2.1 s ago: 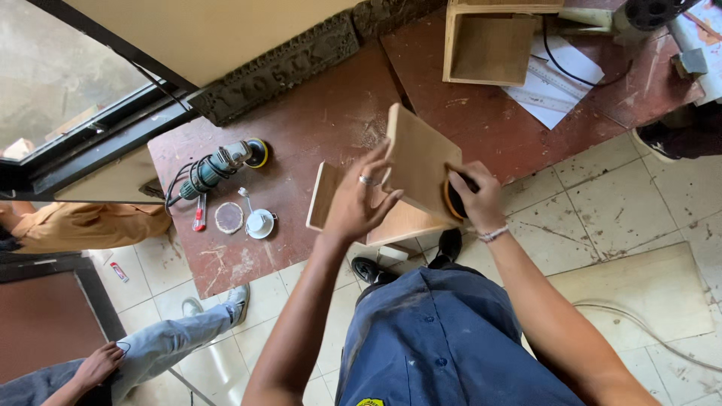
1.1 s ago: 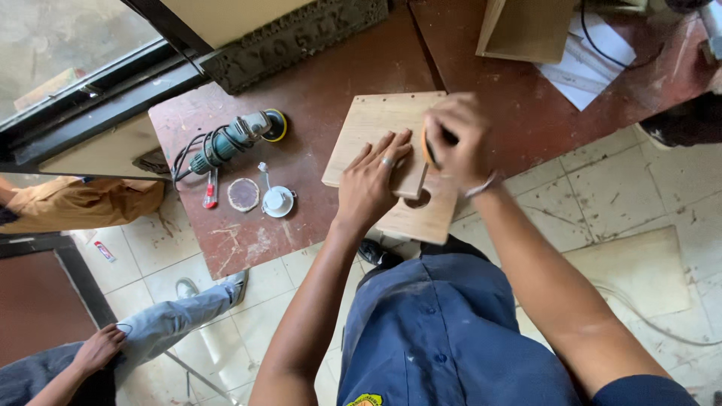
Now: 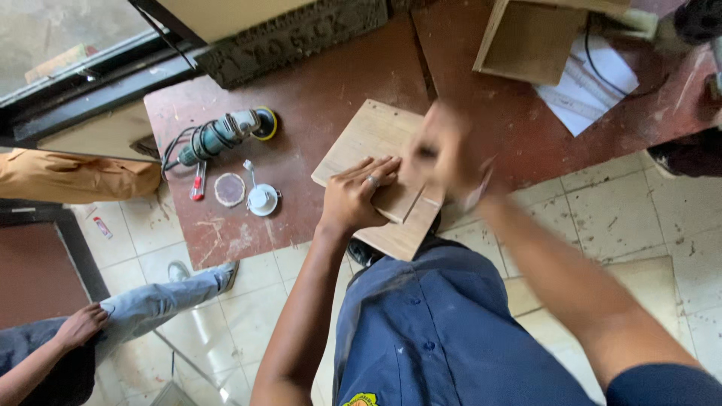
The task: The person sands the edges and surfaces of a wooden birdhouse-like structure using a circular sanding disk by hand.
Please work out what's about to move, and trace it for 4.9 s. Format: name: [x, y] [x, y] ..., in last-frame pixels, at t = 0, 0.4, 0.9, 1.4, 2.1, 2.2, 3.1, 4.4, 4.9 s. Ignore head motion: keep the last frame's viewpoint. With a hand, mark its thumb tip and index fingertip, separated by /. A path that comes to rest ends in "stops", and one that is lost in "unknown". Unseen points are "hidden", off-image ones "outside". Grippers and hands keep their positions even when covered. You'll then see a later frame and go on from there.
orange and black hand sanding disk: [422, 155] [395, 206] [437, 134] [406, 192] [446, 132] [424, 161] [423, 160] [386, 234] [418, 160]
left hand: [387, 200]/[395, 171] [383, 195]/[392, 167] [382, 199]/[393, 163] [375, 197]/[387, 160] [384, 202]/[389, 175] [385, 210]/[396, 162] [387, 200]/[386, 175] [385, 191]/[387, 181] [383, 198]/[380, 192]
right hand: [404, 156]/[409, 161] [374, 199]/[383, 204] [421, 124]/[427, 130] [419, 215]/[400, 213] [433, 121]/[435, 124] [406, 158]/[407, 160] [424, 183]/[415, 177] [425, 128]/[425, 120] [404, 183]/[401, 176]

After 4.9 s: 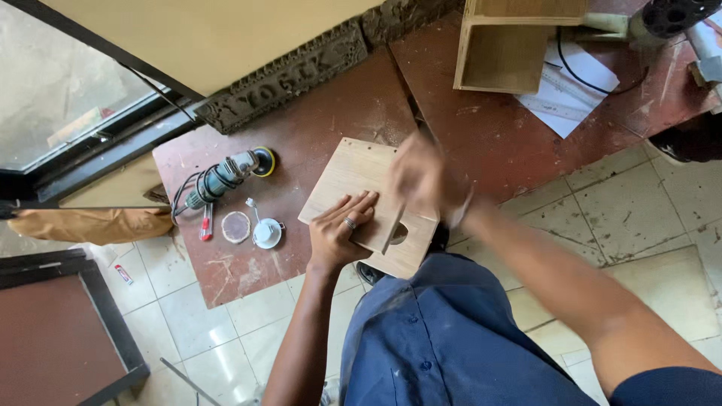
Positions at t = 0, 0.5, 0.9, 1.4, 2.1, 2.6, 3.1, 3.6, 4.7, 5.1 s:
wooden birdhouse with pitched roof: [370, 201] [374, 202] [371, 206] [371, 201] [372, 209] [380, 218] [376, 207] [389, 222] [385, 225] [381, 217]
orange and black hand sanding disk: [406, 183] [406, 174] [397, 209] [381, 259] [393, 229] [443, 145] [471, 211] [443, 215] [420, 195] [417, 212]
left hand: [376, 222]/[372, 217] [379, 222]/[380, 212] [378, 222]/[380, 210] [376, 223]/[377, 209] [381, 225]/[377, 213] [378, 238]/[381, 227] [377, 229]/[397, 198] [437, 279]/[417, 199] [398, 155]/[385, 169] [392, 149]/[379, 164]
right hand: [396, 206]/[391, 199] [400, 151]/[406, 155] [378, 227]/[381, 231] [368, 244]/[371, 248] [379, 217]/[382, 220] [433, 129]/[442, 130] [491, 186]/[459, 191] [437, 187]/[425, 185] [420, 184]/[410, 180] [421, 195]/[415, 196]

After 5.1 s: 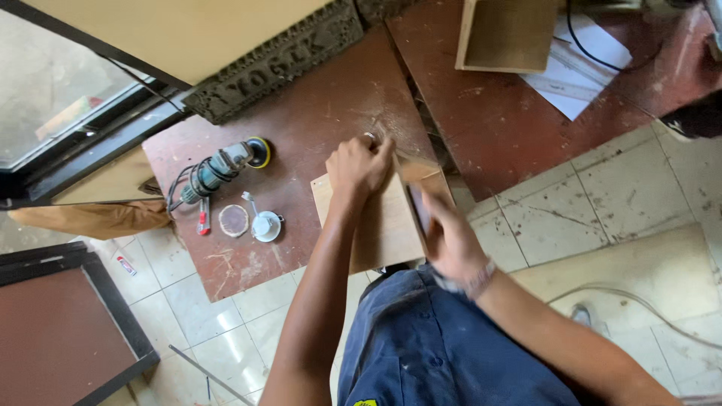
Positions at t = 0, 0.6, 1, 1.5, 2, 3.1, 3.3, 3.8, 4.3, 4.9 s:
orange and black hand sanding disk: [420, 210] [415, 178] [415, 193] [430, 220] [429, 182] [413, 191] [409, 185] [423, 200] [426, 201] [423, 191]
left hand: [391, 141]/[378, 155] [391, 140]/[376, 156] [393, 150]/[380, 164] [389, 136]/[378, 155] [400, 122]/[383, 140] [382, 140]/[368, 158] [381, 144]/[371, 161] [393, 149]/[378, 165] stops
right hand: [423, 191]/[417, 193] [417, 173]/[411, 176] [413, 183]/[411, 177] [423, 212]/[424, 208] [431, 181]/[430, 172] [402, 169]/[406, 190] [407, 177]/[417, 199] [414, 185]/[417, 178] [440, 193]/[422, 176] [429, 186]/[416, 171]

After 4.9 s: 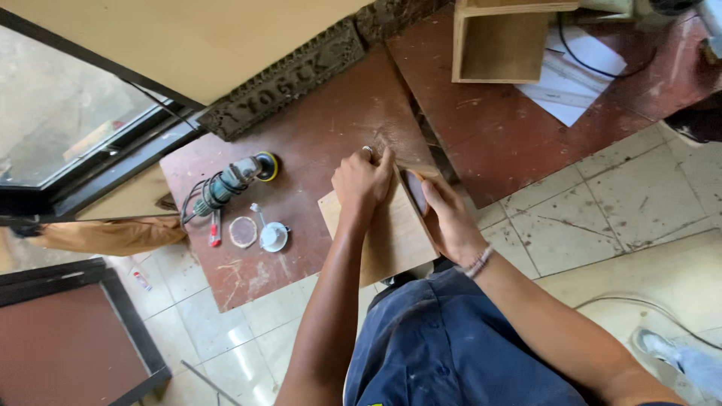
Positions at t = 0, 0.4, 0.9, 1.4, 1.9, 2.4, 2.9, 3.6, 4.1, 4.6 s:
orange and black hand sanding disk: [415, 192] [423, 185] [427, 215] [408, 185] [425, 220] [437, 228] [415, 211] [402, 193] [417, 212] [415, 191]
left hand: [389, 152]/[376, 169] [395, 136]/[378, 156] [392, 134]/[376, 153] [389, 151]/[374, 169] [392, 147]/[381, 165] [388, 145]/[375, 162] [374, 143]/[361, 162] [381, 149]/[371, 167] [391, 151]/[378, 168] [388, 152]/[376, 171]
right hand: [420, 187]/[408, 174] [433, 183]/[432, 195] [432, 199]/[426, 210] [409, 185]/[403, 173] [424, 216]/[425, 229] [440, 214]/[433, 214] [426, 207]/[423, 210] [407, 191]/[405, 197] [419, 218]/[417, 219] [411, 187]/[412, 185]

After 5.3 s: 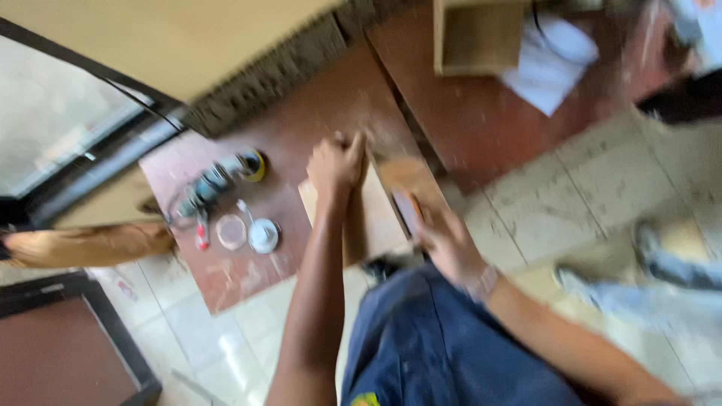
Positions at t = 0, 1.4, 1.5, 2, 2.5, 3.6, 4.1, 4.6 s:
wooden birdhouse with pitched roof: [367, 209] [369, 200] [367, 196] [371, 210] [367, 178] [365, 194] [372, 197] [378, 204]
orange and black hand sanding disk: [408, 213] [416, 237] [411, 215] [406, 177] [455, 219] [442, 199] [439, 217] [463, 224]
left hand: [366, 135]/[355, 156] [366, 126]/[355, 144] [368, 125]/[359, 144] [378, 132]/[366, 154] [319, 113]/[322, 125] [306, 179]/[306, 192] [321, 172]/[320, 185] [341, 193]/[335, 177]
right hand: [402, 210]/[409, 214] [421, 244]/[420, 233] [413, 222]/[409, 214] [412, 180]/[406, 169] [475, 218]/[465, 200] [428, 185]/[427, 188] [426, 190]/[423, 193] [464, 204]/[461, 214]

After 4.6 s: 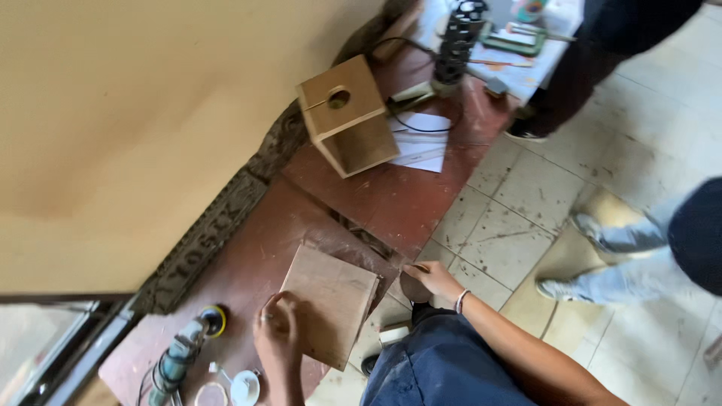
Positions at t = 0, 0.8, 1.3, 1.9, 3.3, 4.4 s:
wooden birdhouse with pitched roof: [329, 302] [330, 287] [326, 284] [328, 287] [297, 302] [299, 306]
orange and black hand sanding disk: [414, 284] [380, 261] [365, 265] [308, 226] [345, 264] [360, 270]
left hand: [292, 308]/[283, 296] [293, 263]/[288, 269] [290, 255]/[292, 274] [288, 257]/[291, 274] [279, 265]/[256, 272] [276, 266]/[258, 274]
right hand: [405, 267]/[409, 276] [383, 256]/[376, 243] [369, 274]/[361, 254] [301, 217]/[296, 219] [337, 246]/[327, 262] [359, 254]/[353, 257]

